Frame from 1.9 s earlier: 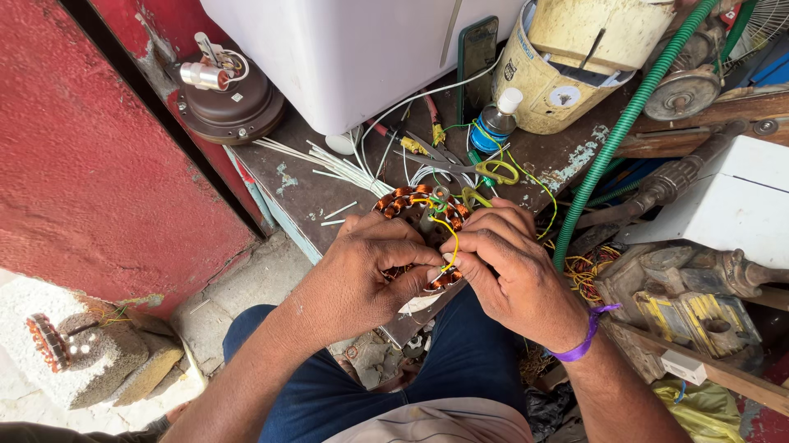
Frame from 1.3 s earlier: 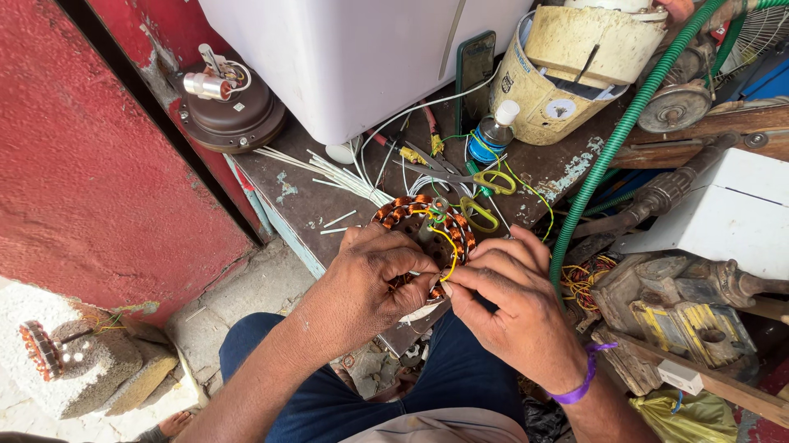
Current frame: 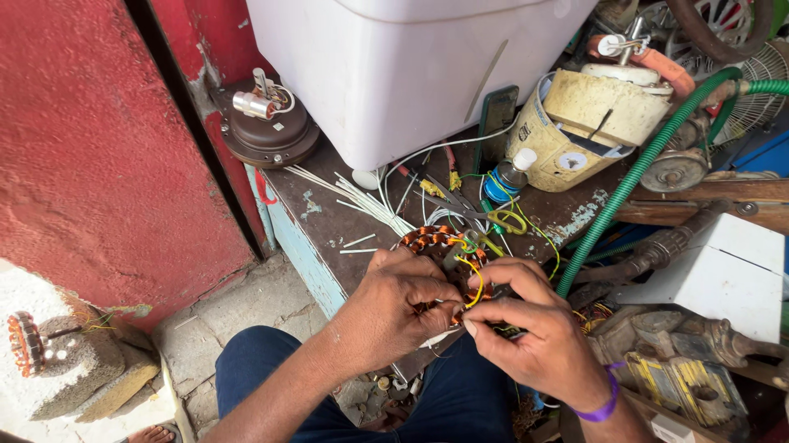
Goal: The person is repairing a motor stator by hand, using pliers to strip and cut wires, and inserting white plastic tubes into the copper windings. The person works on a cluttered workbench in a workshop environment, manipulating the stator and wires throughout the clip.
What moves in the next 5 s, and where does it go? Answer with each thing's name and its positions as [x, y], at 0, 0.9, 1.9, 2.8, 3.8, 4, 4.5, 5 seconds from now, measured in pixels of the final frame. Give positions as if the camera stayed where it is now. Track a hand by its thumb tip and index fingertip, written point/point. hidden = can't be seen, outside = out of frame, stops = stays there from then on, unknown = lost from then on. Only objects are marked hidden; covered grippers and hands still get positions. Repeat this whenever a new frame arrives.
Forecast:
copper-wound motor stator: [438, 267] [437, 270] [439, 272] [432, 271] [429, 276] stops
yellow lead wire: [477, 274] [473, 277] [473, 279] [463, 277] [456, 284] stops
right hand: [469, 328]/[472, 315] [473, 294]/[474, 283] [468, 321]/[477, 314] [470, 323]/[474, 314] [472, 332]/[478, 327] [474, 330]/[482, 327] [475, 330]/[487, 325] [476, 330]/[487, 322]

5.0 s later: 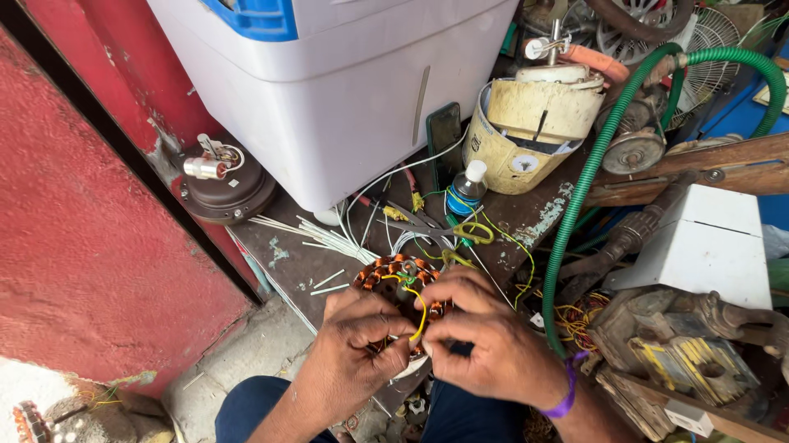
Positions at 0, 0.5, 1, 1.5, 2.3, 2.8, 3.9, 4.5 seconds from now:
scissors with yellow-green handles: [449, 236] [449, 236] [449, 236] [449, 236] [449, 236] [438, 238] [431, 236] [464, 266]
left hand: [408, 350]/[412, 330] [411, 349]/[415, 333] [402, 354]/[419, 328] [396, 324]/[403, 313] [396, 347]/[409, 330] [401, 361]/[408, 342] [382, 226]/[403, 187] [375, 227]/[406, 194]
right hand: [430, 351]/[438, 343] [430, 353]/[435, 345] [516, 270]/[509, 262] [424, 338]/[428, 322] [420, 334]/[429, 324] [443, 247]/[445, 233] [413, 236]/[409, 221] [448, 245]/[450, 244]

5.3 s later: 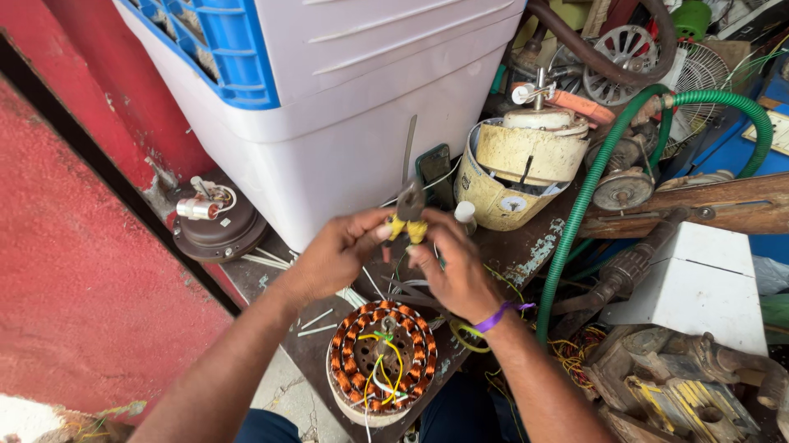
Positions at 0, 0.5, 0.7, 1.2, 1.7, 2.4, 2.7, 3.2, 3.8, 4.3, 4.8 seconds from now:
copper-wound motor stator: [382, 358] [382, 358] [384, 342] stops
pliers with yellow-taped red handles: [408, 224] [554, 342] [512, 396] [502, 395] [499, 394] [502, 394] [505, 396] [523, 414] [499, 392] [515, 392] [520, 398]
yellow lead wire: [399, 361] [399, 361] [401, 345] [401, 347] [404, 348] [410, 353] stops
left hand: [395, 232]/[415, 216] [396, 393]/[392, 371] [398, 405]/[396, 370] [395, 416]/[412, 372] [366, 420]/[397, 387] [385, 409]/[402, 386] [391, 415]/[399, 395] [382, 408]/[396, 385] [388, 404]/[399, 380] [387, 411]/[401, 382] [387, 411]/[402, 383]
right hand: [410, 247]/[409, 230] outside/[573, 429] [563, 439]/[523, 401] [549, 411]/[543, 399] [554, 416]/[537, 389] [568, 416]/[560, 396] [567, 419]/[561, 391] [586, 441]/[559, 420] [554, 411]/[551, 388] [593, 437]/[569, 390] outside/[561, 403]

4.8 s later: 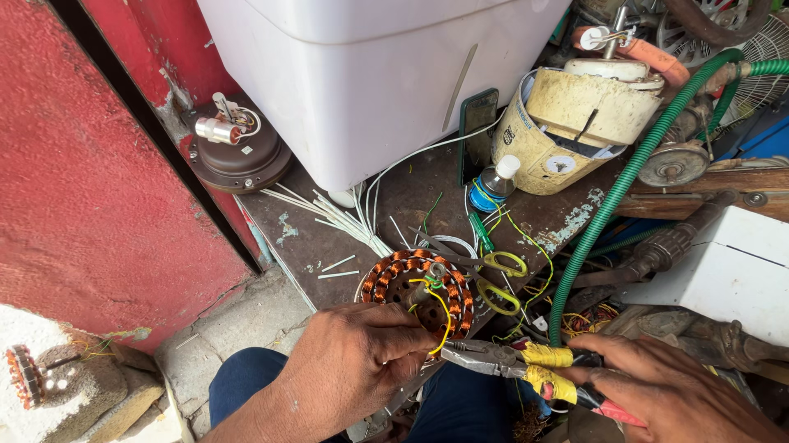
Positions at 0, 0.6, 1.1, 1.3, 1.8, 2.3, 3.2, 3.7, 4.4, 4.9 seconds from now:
copper-wound motor stator: [415, 302] [415, 302] [421, 296] [410, 298] [384, 301] [402, 300] [407, 303] [406, 298] [410, 302] [409, 304]
pliers with yellow-taped red handles: [536, 367] [548, 383] [479, 231] [463, 232] stops
yellow lead wire: [446, 314] [442, 315] [436, 302] [436, 302] [420, 305] [442, 298] [439, 300] [436, 307] [440, 307] [447, 309]
left hand: [414, 368]/[432, 342] [403, 369]/[428, 342] [412, 371]/[414, 343] [413, 372]/[419, 343] [365, 375]/[366, 356] [346, 291]/[334, 247] [409, 307]/[411, 275] [424, 357]/[421, 324] stops
right hand: [618, 421]/[577, 376] [618, 432]/[586, 427] [481, 263]/[494, 241] [470, 281]/[478, 252] [387, 333]/[403, 341] [444, 303]/[457, 321] [434, 301]/[454, 327] [447, 314]/[437, 312] [446, 318]/[438, 293] [452, 318]/[457, 294]

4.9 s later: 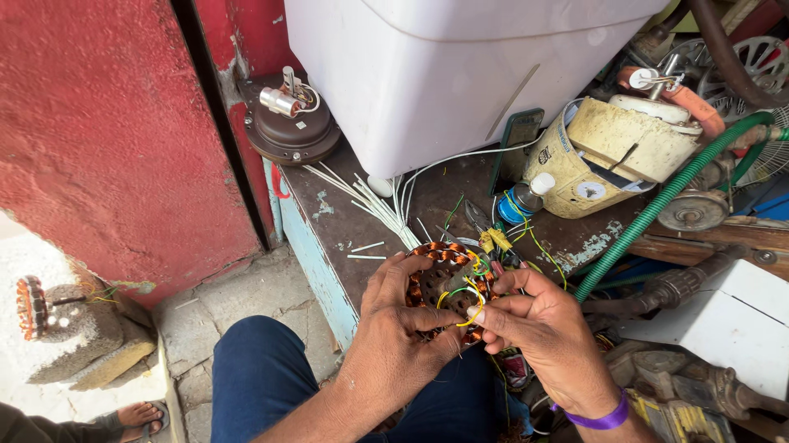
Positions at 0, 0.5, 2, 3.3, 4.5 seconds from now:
yellow lead wire: [481, 302] [474, 296] [466, 287] [472, 294] [478, 295]
left hand: [456, 345]/[461, 316] [458, 337]/[462, 309] [459, 293]/[454, 278] [461, 295]/[464, 274] [447, 289]/[463, 260]
right hand: [484, 310]/[489, 290] [483, 311]/[501, 300] [466, 287]/[473, 295] [468, 291]/[472, 314] [471, 331]/[467, 319]

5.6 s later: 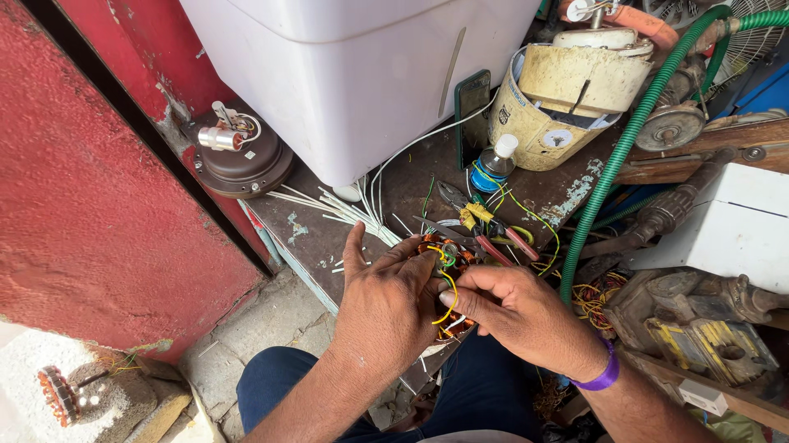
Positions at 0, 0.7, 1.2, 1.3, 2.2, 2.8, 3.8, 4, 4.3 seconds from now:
copper-wound motor stator: [438, 287] [436, 289] [439, 293] [435, 293] [436, 292] [438, 295] [425, 309] stops
left hand: [441, 299]/[434, 260] [434, 293]/[431, 275] [437, 270]/[427, 238] [441, 271]/[425, 238] [433, 285]/[443, 261] [439, 266]/[443, 229] [465, 213]/[442, 201] [432, 190]/[424, 205] [332, 330]/[333, 324]
right hand: [447, 299]/[461, 315] [465, 311]/[462, 301] [462, 315]/[461, 297] [463, 313]/[461, 297] [468, 314]/[465, 302] [461, 313]/[457, 303] [449, 312]/[456, 292] [547, 298]/[548, 277] [491, 349]/[485, 335]

